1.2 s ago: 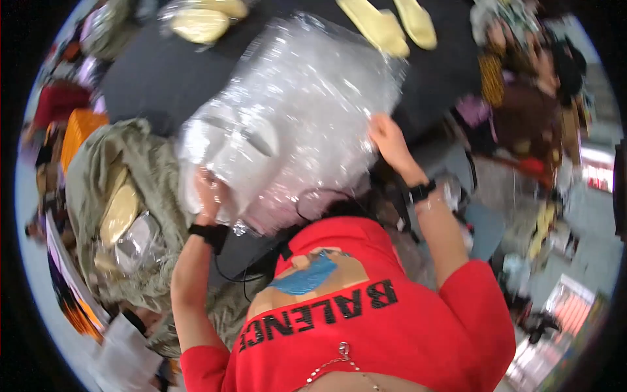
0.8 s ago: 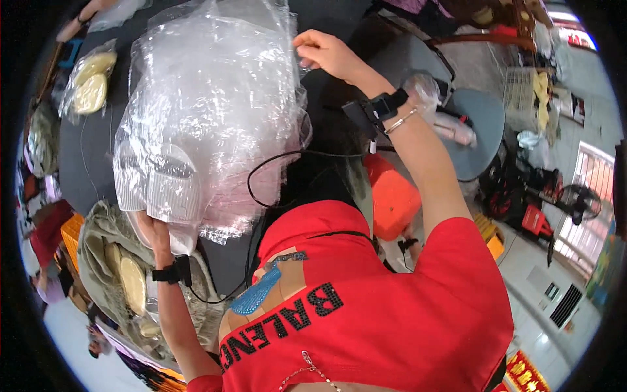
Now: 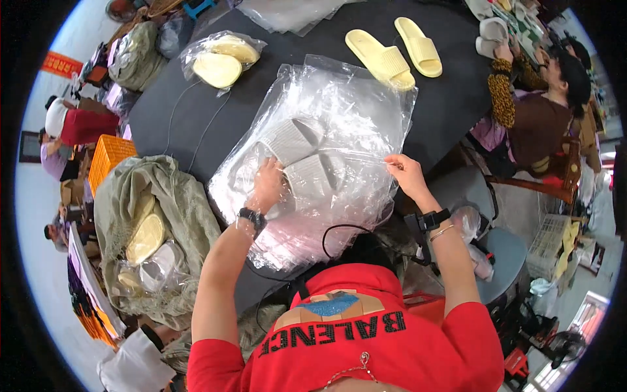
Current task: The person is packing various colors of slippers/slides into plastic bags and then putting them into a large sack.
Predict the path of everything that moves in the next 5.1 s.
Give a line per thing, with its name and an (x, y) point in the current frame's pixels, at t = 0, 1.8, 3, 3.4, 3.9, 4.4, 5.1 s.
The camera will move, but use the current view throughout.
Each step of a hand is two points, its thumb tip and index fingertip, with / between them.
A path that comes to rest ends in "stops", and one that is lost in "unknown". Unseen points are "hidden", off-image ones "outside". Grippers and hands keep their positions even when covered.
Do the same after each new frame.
pair of white slides: (292, 165) (413, 11) stops
stack of clear plastic bags: (323, 171) (323, 171) (323, 171) (321, 158) (318, 164) (317, 158) (314, 154)
clear plastic bag: (318, 162) (348, 147) (336, 158) (330, 139) (333, 141) (327, 145) hidden
left hand: (282, 179)/(284, 162) (372, 114)/(390, 107) (327, 176)/(336, 155) (322, 187)/(331, 165) (281, 139)/(269, 122) (286, 145)/(271, 118) (274, 193)/(248, 187)
right hand: (388, 168)/(386, 160) (361, 163)/(363, 158) (333, 215)/(364, 209) (345, 207)/(370, 201) (360, 199)/(386, 193) (374, 188)/(374, 175) (398, 103)/(391, 81)

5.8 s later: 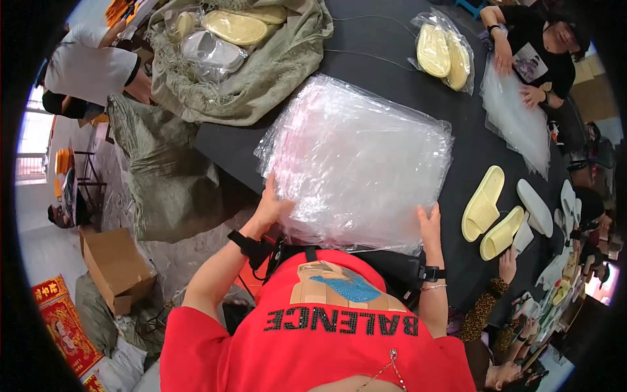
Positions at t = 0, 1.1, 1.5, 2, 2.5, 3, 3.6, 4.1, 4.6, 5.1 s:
pair of white slides: (213, 52) (213, 52) (213, 52) (213, 52) (213, 52) (213, 52) (208, 52) (210, 50) (366, 136) (370, 155)
stack of clear plastic bags: (358, 167) (361, 165) (364, 160) (361, 155) (373, 169) (357, 158) (366, 159) stops
clear plastic bag: (211, 57) (211, 57) (211, 57) (211, 57) (211, 57) (211, 57) (205, 55) (205, 50) (354, 134) (355, 145)
left hand: (290, 198)/(275, 173) (312, 133)/(292, 118) (312, 138)/(301, 120) (304, 129)/(294, 115) (311, 143)/(312, 126) (294, 143)/(290, 124) (238, 72)/(229, 53) (205, 26)/(211, 22) (296, 34)/(350, 26) (268, 110)/(272, 103)
right hand: (417, 209)/(434, 202) (412, 197)/(430, 195) (405, 208)/(415, 197) (443, 239)/(447, 236) (419, 237)/(428, 230) (403, 208)/(419, 194) (444, 240)/(453, 235) (424, 233)/(432, 226) (425, 181)/(410, 158) (398, 177)/(401, 170)

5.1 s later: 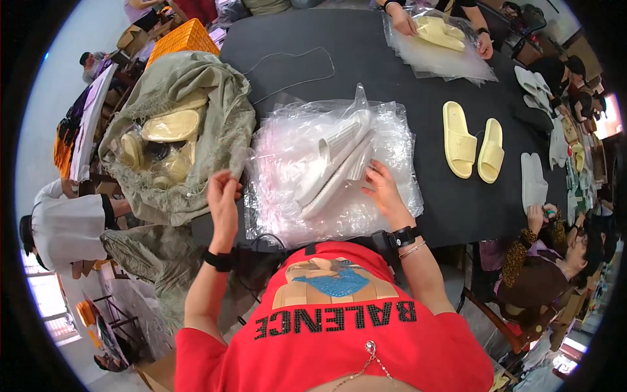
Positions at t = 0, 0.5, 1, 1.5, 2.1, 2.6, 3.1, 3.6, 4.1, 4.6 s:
pair of white slides: (335, 165) (333, 161) (333, 150) (314, 137) (296, 145) (312, 141) (325, 137) (320, 135) (317, 106) (324, 134)
clear plastic bag: (318, 165) (317, 164) (336, 145) (340, 129) (375, 127) (386, 143) (370, 162) (370, 152) (378, 164) (378, 164)
left hand: (234, 179)/(234, 172) (263, 177)/(261, 171) (303, 172)/(301, 154) (295, 145)/(298, 141) (271, 177)/(268, 156) (265, 151)/(260, 123) (303, 164)/(296, 135) (300, 137)/(301, 141) (289, 121)/(290, 113) (300, 144)/(294, 138)
right hand: (369, 168)/(369, 161) (368, 164)/(368, 165) (353, 176)/(355, 171) (370, 147)/(365, 144) (395, 147)/(388, 149) (395, 149)/(404, 140) (356, 170)/(358, 166) (346, 154)/(354, 130) (340, 142)/(334, 131) (343, 142)/(346, 149)

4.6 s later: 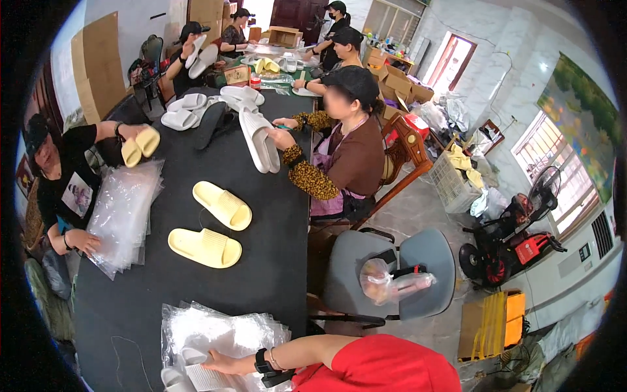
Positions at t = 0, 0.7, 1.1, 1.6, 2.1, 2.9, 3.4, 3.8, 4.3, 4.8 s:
pair of white slides: (194, 374) (219, 384) outside (241, 383) outside outside (195, 358) (170, 245) (206, 192) (206, 192)
stack of clear plastic bags: (225, 345) (225, 345) (225, 345) (225, 345) (225, 345) (225, 345) (225, 345) (225, 345) (225, 345) (235, 377)
clear plastic bag: (223, 343) (223, 360) (219, 380) (221, 371) (229, 369) (229, 368) (240, 370) (235, 369) (225, 368) (233, 385)
left hand: outside outside outside outside outside outside (193, 374)/(190, 367) (154, 254)/(152, 236) (203, 340)/(196, 332) outside
right hand: (201, 364)/(208, 356) (253, 367)/(230, 357) (207, 339)/(198, 327) (215, 336)/(215, 332) (237, 299)/(233, 295) (274, 337)/(268, 336) (280, 342)/(274, 342) (277, 348)/(273, 348) (277, 342)/(272, 343) (252, 326)/(239, 316)

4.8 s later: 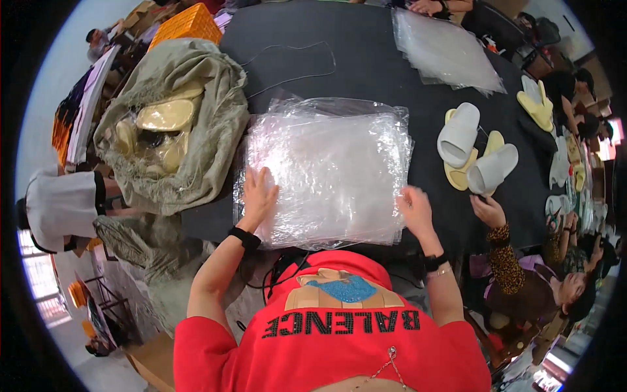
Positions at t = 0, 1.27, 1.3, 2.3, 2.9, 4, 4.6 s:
pair of yellow slides: (168, 112) (168, 112) (168, 112) (168, 112) (171, 106) (174, 109) (317, 163)
clear plastic bag: (168, 112) (168, 112) (168, 112) (168, 112) (171, 106) (169, 76) (322, 141)
left hand: (275, 189)/(263, 169) (313, 146)/(316, 111) (315, 144)/(319, 110) (301, 230)/(312, 196) (203, 111)/(194, 90) (107, 85)/(115, 60) (290, 98)/(294, 108)
right hand: (397, 202)/(404, 188) (334, 170)/(347, 139) (335, 170)/(348, 139) (336, 228)/(335, 194) (346, 229)/(347, 199) (343, 213)/(338, 188) (365, 182)/(364, 163)

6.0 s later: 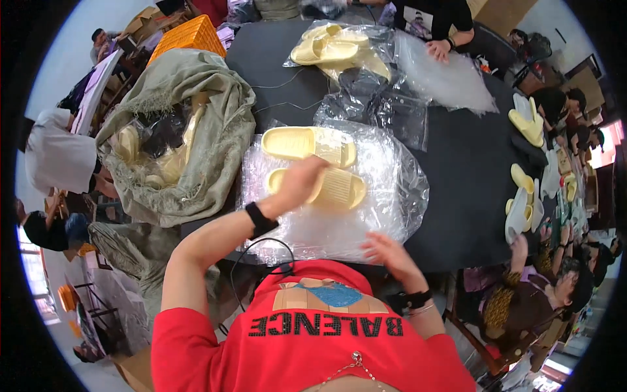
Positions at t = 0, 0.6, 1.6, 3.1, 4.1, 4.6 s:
pair of yellow slides: (313, 167) (309, 186) (280, 199) (352, 206) (257, 178) (366, 196)
clear plastic bag: (348, 176) (354, 194) (330, 191) (320, 192) (329, 193) (328, 206)
left hand: (321, 178)/(327, 165) (304, 189)/(308, 180) (277, 201)/(280, 190) (342, 201)/(346, 182) (254, 186)/(253, 176) (341, 205)/(352, 192)
right hand: (374, 241)/(367, 237) (417, 223)/(413, 224) (362, 171)/(374, 155) (361, 232)/(364, 212) (332, 241)/(343, 202) (388, 215)/(386, 196)

